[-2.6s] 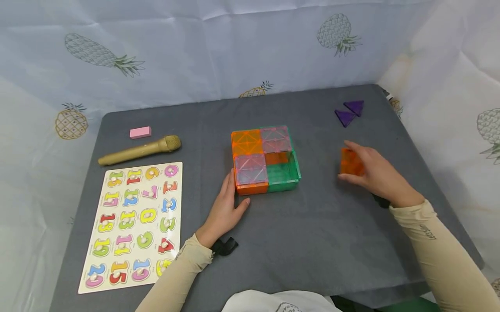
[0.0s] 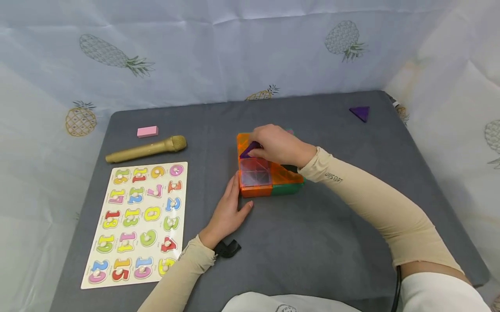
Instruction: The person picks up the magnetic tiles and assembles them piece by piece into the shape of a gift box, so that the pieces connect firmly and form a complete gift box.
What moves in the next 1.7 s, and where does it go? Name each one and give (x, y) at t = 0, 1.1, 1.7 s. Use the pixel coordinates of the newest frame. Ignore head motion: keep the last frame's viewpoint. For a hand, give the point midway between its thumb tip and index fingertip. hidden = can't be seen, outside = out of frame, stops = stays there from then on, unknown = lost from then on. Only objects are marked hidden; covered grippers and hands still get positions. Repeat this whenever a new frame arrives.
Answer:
purple triangular magnetic tile: (361, 113) (358, 112) (334, 151)
right hand: (250, 153) (351, 119) (331, 157)

